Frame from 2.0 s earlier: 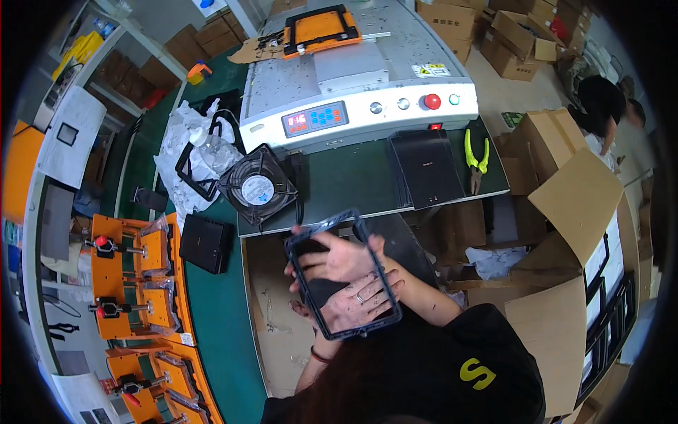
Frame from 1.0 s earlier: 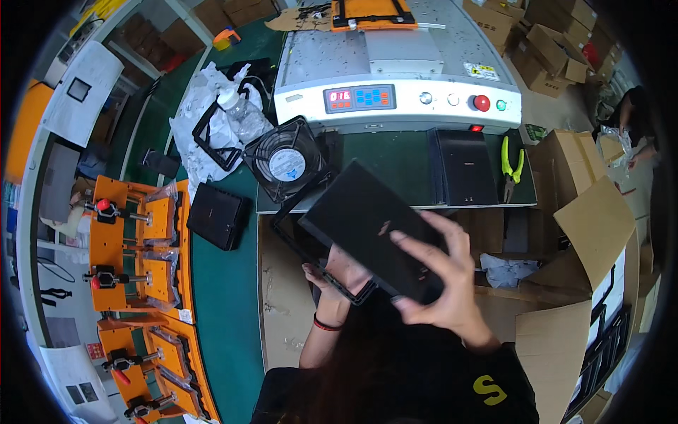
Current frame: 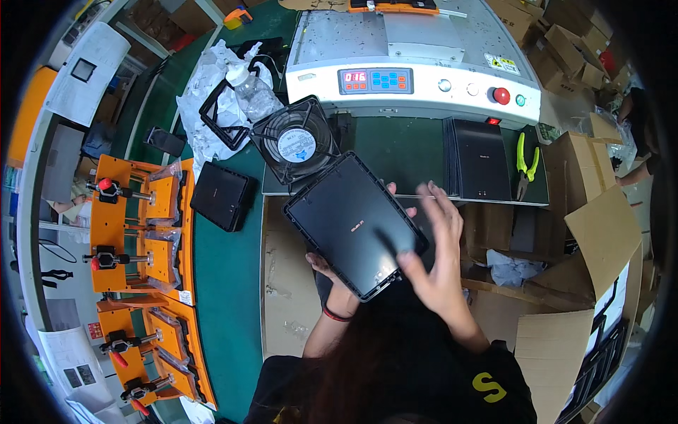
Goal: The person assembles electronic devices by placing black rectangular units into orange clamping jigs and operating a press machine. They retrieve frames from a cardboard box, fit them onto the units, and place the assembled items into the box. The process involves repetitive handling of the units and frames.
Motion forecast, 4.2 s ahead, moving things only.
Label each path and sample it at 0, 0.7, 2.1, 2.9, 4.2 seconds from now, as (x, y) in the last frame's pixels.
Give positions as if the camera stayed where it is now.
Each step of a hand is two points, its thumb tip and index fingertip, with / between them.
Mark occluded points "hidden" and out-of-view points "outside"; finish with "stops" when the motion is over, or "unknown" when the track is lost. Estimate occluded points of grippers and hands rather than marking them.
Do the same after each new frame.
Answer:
black rectangular plastic frame: (355, 226) (287, 238) (190, 206) stops
black flat panel with logo: (355, 226) (285, 239) (189, 205) stops
black assembled unit with mesh face: hidden hidden (186, 252) (180, 261) (184, 268)
left hand: (303, 259)/(369, 187) (250, 261)/(261, 237) (128, 301)/(137, 306) (151, 301)/(164, 290) (136, 286)/(136, 274)
right hand: (391, 255)/(415, 198) (338, 278)/(327, 244) (185, 279)/(182, 276) (190, 271)/(185, 268) (179, 259)/(182, 263)

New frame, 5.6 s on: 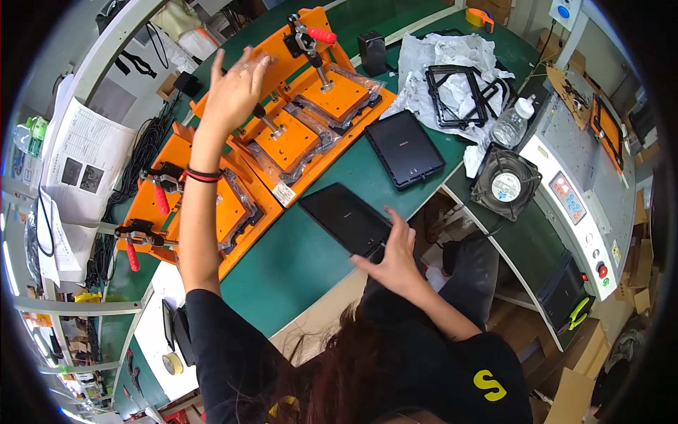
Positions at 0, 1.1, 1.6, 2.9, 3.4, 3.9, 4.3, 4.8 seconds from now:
black assembled unit with mesh face: (345, 219) (422, 250) (409, 147) (407, 154) (407, 155) (406, 147) stops
left hand: (262, 68)/(263, 53) (269, 181)/(346, 139) (322, 188)/(329, 181) (365, 168)/(438, 138) (368, 162)/(435, 139) (447, 220)/(466, 136) (528, 300)/(556, 258) (543, 255)/(548, 249)
right hand: (358, 259)/(390, 210) (478, 322)/(419, 270) (407, 192)/(450, 164) (449, 210)/(415, 225) (447, 245)/(429, 249) (467, 258)/(445, 244) (553, 366)/(564, 333) outside

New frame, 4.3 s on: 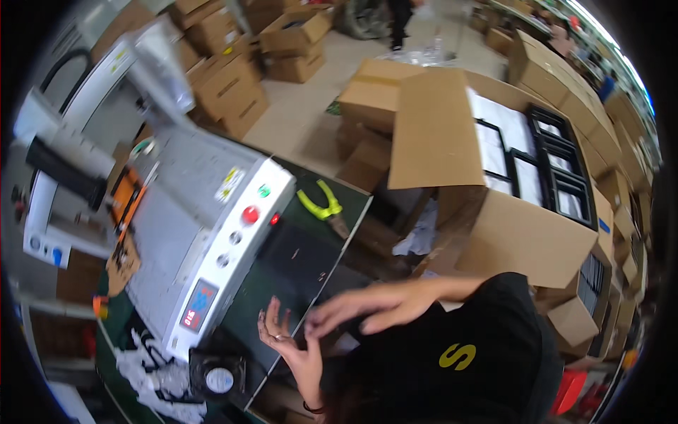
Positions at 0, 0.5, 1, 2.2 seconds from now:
black rectangular plastic frame: (489, 151) (490, 148) (521, 84) (307, 390)
left hand: (311, 326)/(256, 314) (267, 300)/(260, 289) (265, 298)/(266, 290) (263, 290)/(273, 283)
right hand: (366, 325)/(321, 315) (475, 129)/(473, 118) (532, 74)/(538, 65) (315, 336)/(321, 341)

